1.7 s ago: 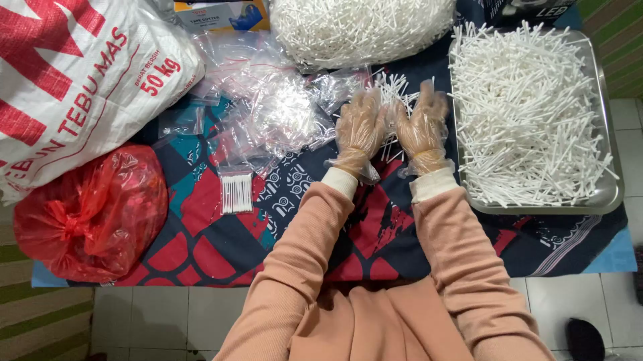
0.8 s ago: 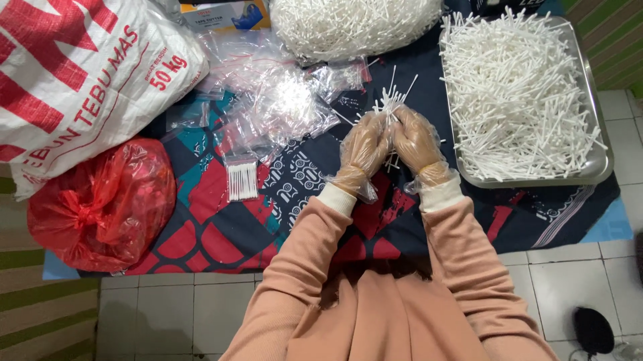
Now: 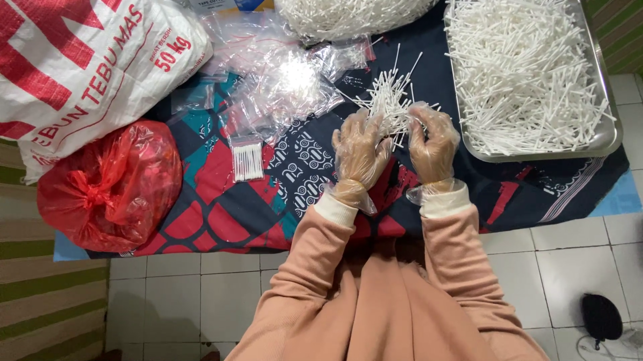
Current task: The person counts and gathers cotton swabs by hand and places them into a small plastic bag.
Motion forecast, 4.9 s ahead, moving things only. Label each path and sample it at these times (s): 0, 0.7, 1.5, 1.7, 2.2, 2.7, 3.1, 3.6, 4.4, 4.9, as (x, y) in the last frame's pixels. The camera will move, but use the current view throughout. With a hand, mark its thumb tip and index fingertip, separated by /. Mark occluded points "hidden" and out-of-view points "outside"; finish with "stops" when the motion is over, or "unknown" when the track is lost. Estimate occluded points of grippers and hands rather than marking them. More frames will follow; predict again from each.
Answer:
white cotton swab: hidden (393, 153) (367, 187) (363, 197) stops
left hand: (389, 144)/(380, 118) (387, 156)/(387, 155) (371, 179)/(370, 186) (367, 188)/(357, 194) (361, 169)/(358, 173) (372, 177)/(373, 182) (363, 197)/(353, 204) (354, 158)/(345, 173) (364, 174)/(360, 177) (358, 175)/(358, 175)
right hand: (413, 120)/(411, 111) (399, 149)/(410, 143) (369, 198)/(372, 200) (369, 198)/(370, 203) (377, 171)/(383, 171) (374, 188)/(373, 187) (369, 200)/(371, 201) (362, 166)/(364, 161) (367, 185)/(370, 181) (380, 177)/(385, 181)

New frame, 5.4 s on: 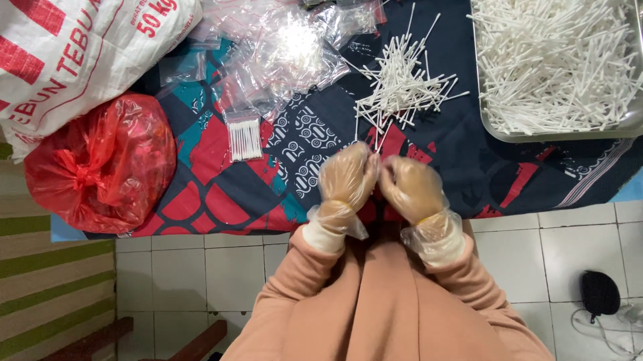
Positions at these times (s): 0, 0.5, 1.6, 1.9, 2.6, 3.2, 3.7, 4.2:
white cotton swab: hidden hidden (403, 152) (382, 157) (370, 163) hidden hidden hidden
left hand: (376, 156)/(367, 165) (390, 139)/(374, 145) (388, 158)/(385, 158) (380, 154)/(381, 158) (353, 150)/(350, 156) (368, 126)/(360, 129) (364, 122)/(357, 130) (374, 127)/(375, 133)
right hand: (381, 172)/(383, 173) (390, 147)/(389, 147) (398, 150)/(404, 156) (381, 166)/(388, 166) (374, 165)/(372, 164) (373, 133)/(381, 120) (378, 128)/(384, 132) (382, 142)/(379, 147)

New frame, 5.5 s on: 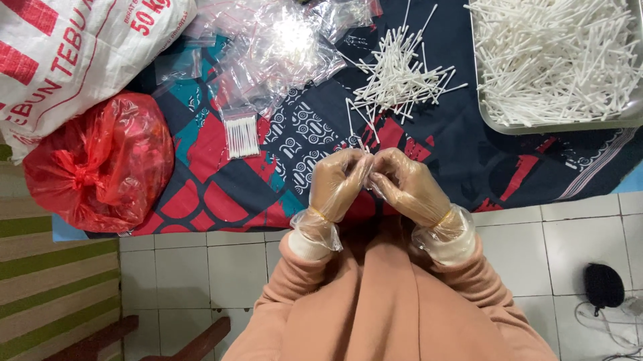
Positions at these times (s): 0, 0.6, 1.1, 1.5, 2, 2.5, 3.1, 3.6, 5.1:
white cotton swab: hidden hidden hidden (375, 125) (388, 148) (370, 157) hidden hidden hidden
white cotton swab: hidden hidden hidden hidden hidden hidden (377, 128) (382, 149) (370, 163)
left hand: (369, 156)/(369, 164) (364, 154)/(344, 172) (363, 131)/(354, 114) (359, 124)/(364, 114) (380, 166)/(378, 167) (368, 157)/(358, 159) (365, 131)/(368, 119) (375, 139)/(378, 129) (364, 164)/(359, 170)
right hand: (371, 175)/(369, 166) (377, 140)/(376, 128) (370, 131)/(373, 127) (391, 134)/(390, 133) (399, 131)/(397, 130) (374, 142)/(371, 141) (388, 141)/(392, 142) (392, 155)/(389, 150) (370, 151)/(368, 141)

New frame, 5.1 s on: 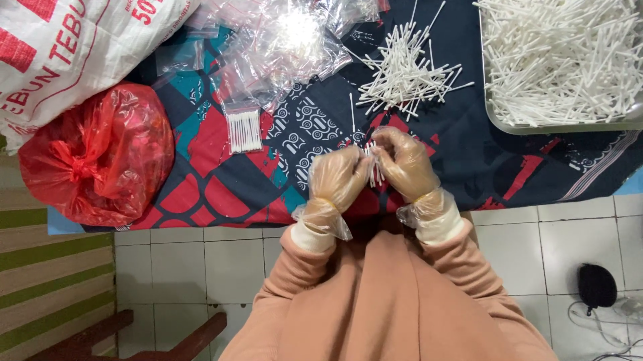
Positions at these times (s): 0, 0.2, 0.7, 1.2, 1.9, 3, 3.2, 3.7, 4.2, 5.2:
left hand: (368, 161)/(363, 166) (372, 136)/(362, 141) (399, 123)/(395, 113) (390, 127)/(386, 116) (390, 156)/(374, 163) (368, 104)/(362, 107) (364, 100)/(359, 105) (370, 113)/(372, 122) (374, 157)/(363, 168) (347, 111)/(350, 109)
right hand: (374, 148)/(373, 138) (387, 134)/(389, 129) (407, 118)/(413, 117) (415, 138)/(416, 142) (386, 168)/(394, 172) (372, 108)/(372, 106) (382, 105)/(380, 102) (378, 132)/(375, 129) (376, 171)/(377, 172) (358, 123)/(362, 121)

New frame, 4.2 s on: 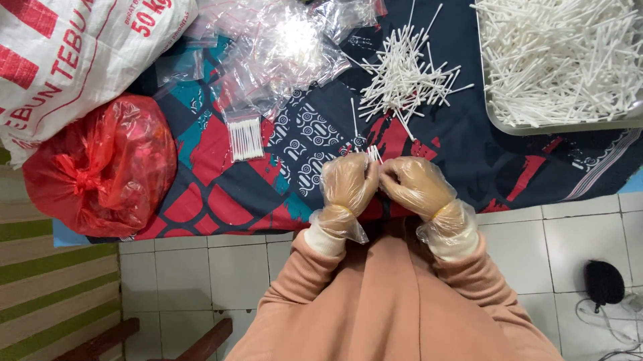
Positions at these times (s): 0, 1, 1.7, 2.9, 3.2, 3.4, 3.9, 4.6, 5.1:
left hand: (376, 163)/(365, 174) (348, 118)/(350, 116) (357, 137)/(353, 137) (391, 140)/(385, 132) (393, 132)/(386, 125) (397, 131)/(388, 125) (401, 128)/(403, 127) (397, 148)/(385, 149) (393, 128)/(389, 126)
right hand: (378, 177)/(380, 178) (359, 128)/(363, 126) (371, 134)/(373, 132) (407, 136)/(415, 138) (415, 136)/(419, 138) (420, 134)/(420, 138) (420, 143)/(419, 147) (397, 167)/(398, 168) (412, 139)/(415, 143)

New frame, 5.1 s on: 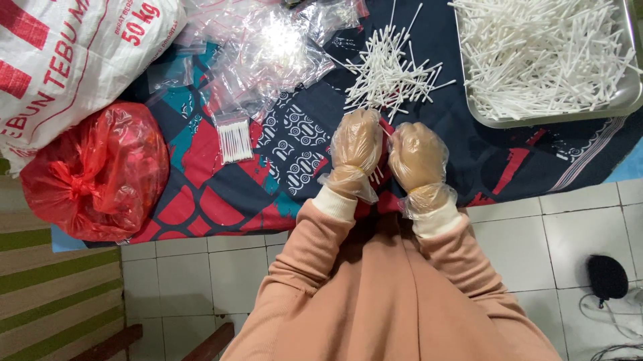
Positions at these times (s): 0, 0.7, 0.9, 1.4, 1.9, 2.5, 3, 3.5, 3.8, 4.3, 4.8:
white cotton swab: hidden hidden hidden hidden (388, 123) (391, 144) hidden hidden hidden hidden hidden
white cotton swab: hidden hidden hidden hidden hidden hidden hidden hidden hidden (397, 125) (393, 146)
left hand: (378, 126)/(374, 125) (379, 151)/(372, 136) (383, 154)/(374, 144) (400, 123)/(389, 120) (373, 117)/(367, 125) (389, 137)/(383, 135) (380, 139)/(374, 132) (392, 111)/(394, 108) (380, 119)/(376, 122) (395, 132)/(387, 121) (378, 143)/(378, 141)
right hand: (397, 136)/(401, 141) (380, 166)/(382, 167) (382, 171)/(386, 173) (408, 118)/(411, 107) (400, 131)/(406, 136) (400, 155)/(403, 156) (393, 157)/(396, 154) (416, 104)/(426, 99) (401, 118)/(406, 123) (395, 146)/(391, 146) (403, 148)/(402, 149)

